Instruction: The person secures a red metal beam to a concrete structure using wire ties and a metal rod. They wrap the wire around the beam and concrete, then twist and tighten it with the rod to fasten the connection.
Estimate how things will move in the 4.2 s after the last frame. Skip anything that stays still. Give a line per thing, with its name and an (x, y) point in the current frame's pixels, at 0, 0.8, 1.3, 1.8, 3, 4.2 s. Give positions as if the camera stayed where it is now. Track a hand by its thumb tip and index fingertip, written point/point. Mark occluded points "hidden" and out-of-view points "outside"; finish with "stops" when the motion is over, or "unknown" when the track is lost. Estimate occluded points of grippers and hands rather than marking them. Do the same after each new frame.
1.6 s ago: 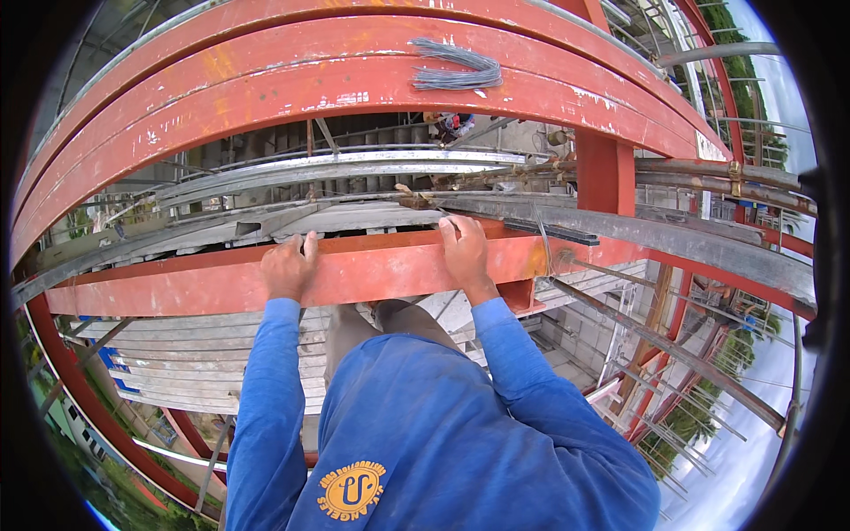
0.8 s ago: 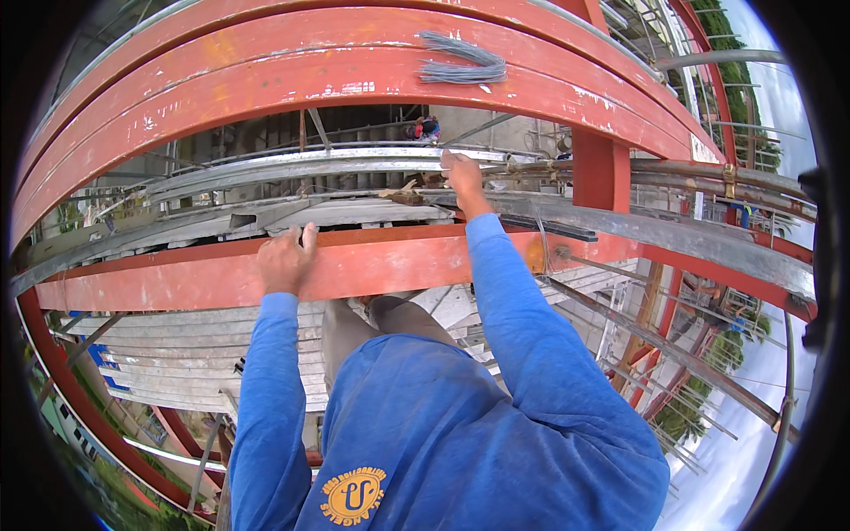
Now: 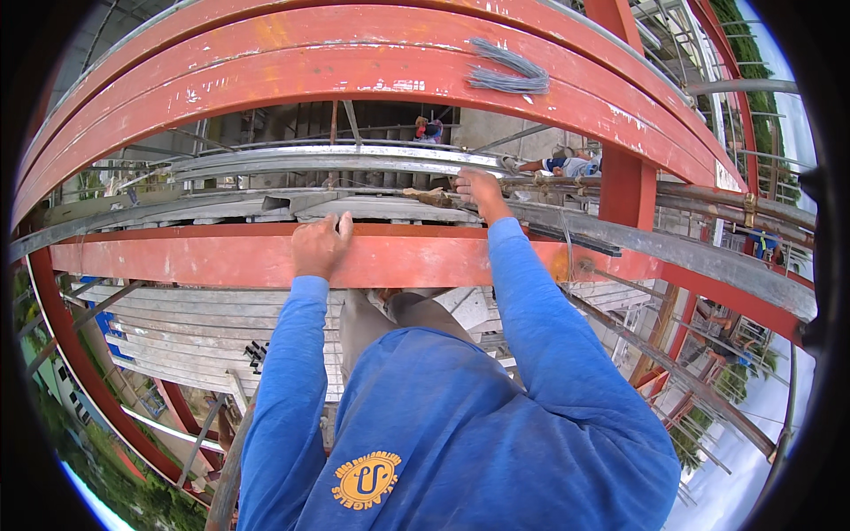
hooked steel rebar rod: hidden hidden hidden hidden (516, 207) (442, 358)
left hand: (346, 215)/(331, 229) (345, 219)/(332, 234) (340, 223)/(328, 241) (337, 226)/(324, 246) (347, 213)/(330, 226) (430, 378)/(419, 363)
right hand: (460, 170)/(457, 173) (508, 176)/(510, 181) (499, 163)/(507, 167) (527, 132)/(523, 139) (494, 175)/(494, 182) (436, 374)/(433, 377)

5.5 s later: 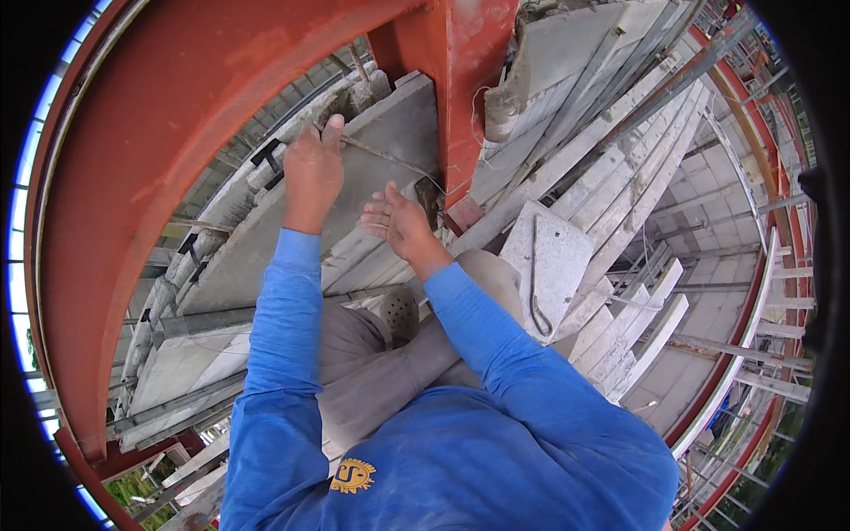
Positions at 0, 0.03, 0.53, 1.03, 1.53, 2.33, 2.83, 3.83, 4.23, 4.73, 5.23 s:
hooked steel rebar rod: (372, 150) (370, 152) (382, 136) (396, 135) (362, 154) (336, 149) (329, 153) (375, 136) (392, 135) (406, 137) (411, 135)
left hand: (340, 122)/(322, 139) (337, 120)/(321, 140) (349, 90)/(339, 118) (382, 98)/(358, 119) (344, 126)/(331, 142) (283, 113)/(296, 135) (262, 109)/(283, 132) (343, 97)/(347, 125) (379, 87)/(364, 114) (396, 92)/(373, 103) (386, 90)/(363, 109)
right hand: (389, 181)/(374, 194) (392, 189)/(379, 202) (420, 184)/(438, 169) (405, 186)/(432, 164) (384, 190)/(416, 167) (394, 187)/(415, 166) (401, 191)/(415, 176) (414, 170)/(424, 160) (405, 197)/(423, 180) (419, 199)/(445, 182) (427, 192)/(434, 173)

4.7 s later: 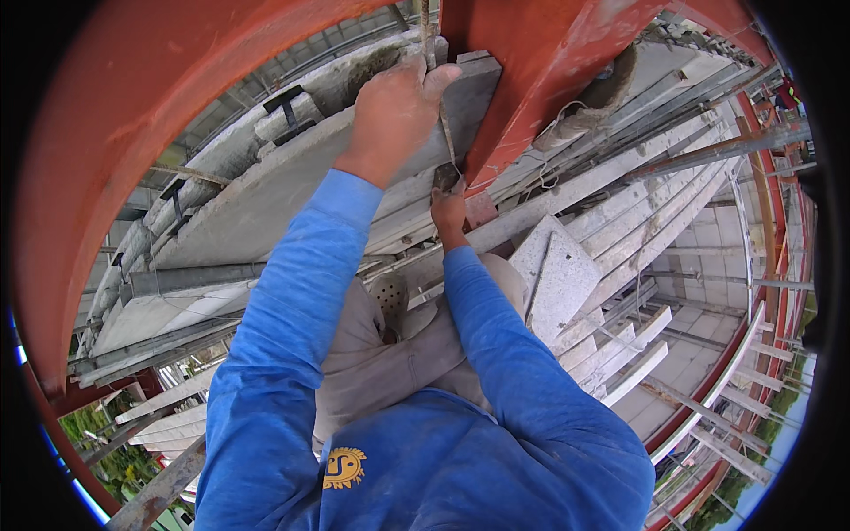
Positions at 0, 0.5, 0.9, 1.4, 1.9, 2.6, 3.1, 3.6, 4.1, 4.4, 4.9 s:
hooked steel rebar rod: (444, 122) (446, 119) (459, 127) (423, 117) (436, 111) (432, 119) (516, 57) (470, 47) (429, 125) (429, 129) (429, 175)
left hand: (464, 72)/(426, 76) (453, 65)/(412, 79) (465, 70)/(432, 69) (431, 76)/(391, 87) (442, 80)/(415, 66) (434, 82)/(408, 79) (500, 90)/(477, 75) (429, 70)/(422, 67) (416, 115)/(405, 109) (431, 142)/(419, 131) (449, 178)/(439, 162)
right hand: (434, 188)/(465, 177) (441, 180)/(453, 162) (451, 168)/(460, 162) (426, 176)/(443, 168) (439, 173)/(458, 151) (428, 187)/(441, 167) (448, 177)/(458, 160) (430, 194)/(460, 176) (431, 176)/(455, 166) stops

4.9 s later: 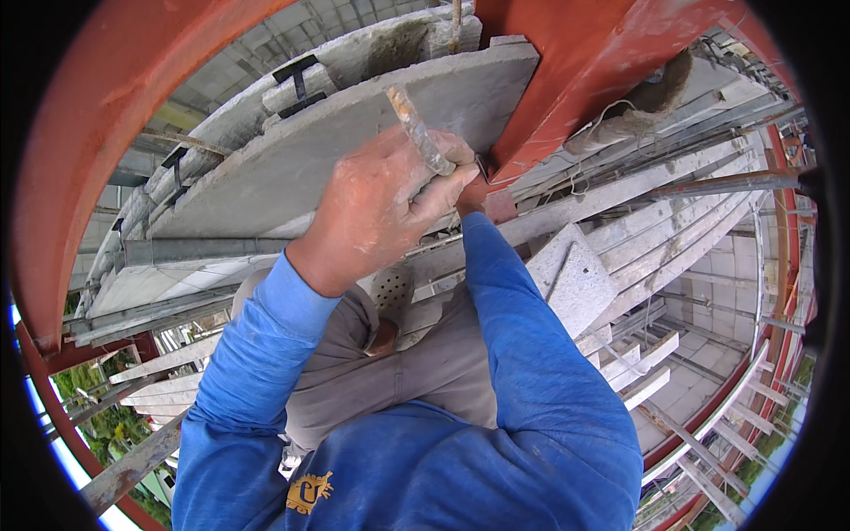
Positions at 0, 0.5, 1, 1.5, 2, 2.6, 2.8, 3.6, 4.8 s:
hooked steel rebar rod: (445, 166) (363, 183) (351, 180) (373, 193) (390, 141) (431, 116) (437, 99) (456, 111) (446, 112)
left hand: (463, 172)/(453, 153) (337, 181)/(343, 175) (306, 191)/(318, 178) (336, 216)/(352, 208) (365, 132)/(362, 133) (398, 72)/(381, 66) (414, 47)/(392, 39) (427, 42)/(427, 52) (434, 60)/(432, 56)
right hand: (454, 165)/(475, 153) (447, 166)/(475, 151) (449, 167)/(473, 152) (452, 169)/(477, 156) (446, 172)/(470, 168) (455, 149)/(438, 149) (449, 154)/(437, 155) (411, 215)/(406, 218) (575, 320)/(561, 320)

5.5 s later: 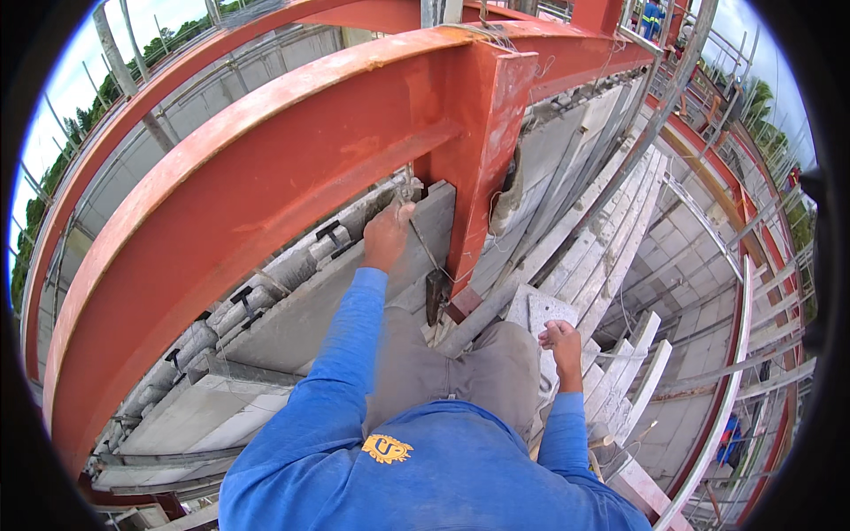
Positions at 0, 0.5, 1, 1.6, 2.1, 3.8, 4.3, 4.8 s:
hooked steel rebar rod: (420, 239) (421, 236) (429, 256) (529, 194) (566, 329) (550, 337) (535, 337) (548, 337)
left hand: (411, 206)/(400, 206) (412, 204)/(398, 203) (416, 234)/(410, 235) (467, 60)/(433, 72) outside outside unknown
right hand: (551, 323)/(545, 326) (557, 344)/(550, 348) (505, 332)/(502, 332) (517, 286)/(511, 286) (569, 388)/(568, 392) (551, 379)/(552, 381) (542, 368)/(546, 373) (555, 341)/(552, 343)

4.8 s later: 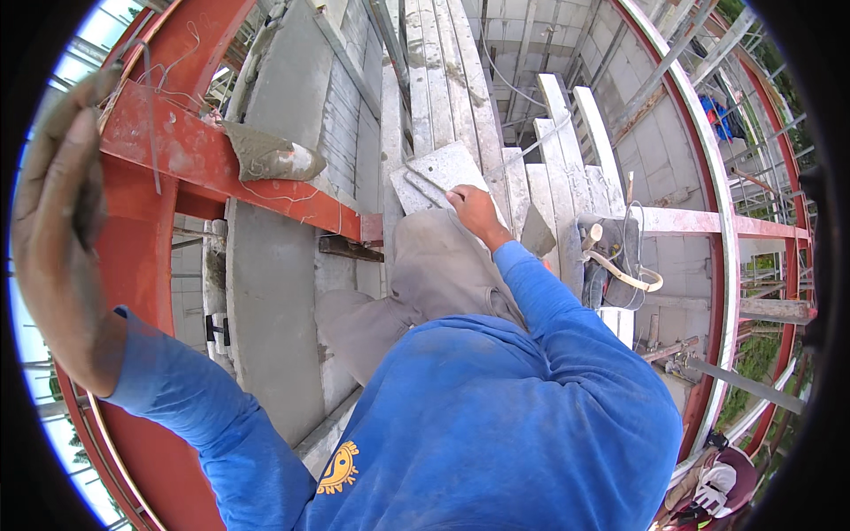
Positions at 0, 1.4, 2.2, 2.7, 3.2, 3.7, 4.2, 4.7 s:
hooked steel rebar rod: (445, 194) (456, 206) (456, 206) (456, 206) (446, 197) (407, 103) (197, 330) (286, 350)
thin piece of tie wire: hidden (373, 310) (381, 283) (385, 268) (340, 326) (356, 326) (287, 389) (307, 423)
right hand: (446, 197)/(449, 198) (386, 271)/(383, 275) (373, 247)/(386, 244) (376, 252)/(393, 247) (456, 212)/(464, 202) (427, 129)/(428, 139) (204, 341)/(213, 358) (288, 346)/(292, 355)

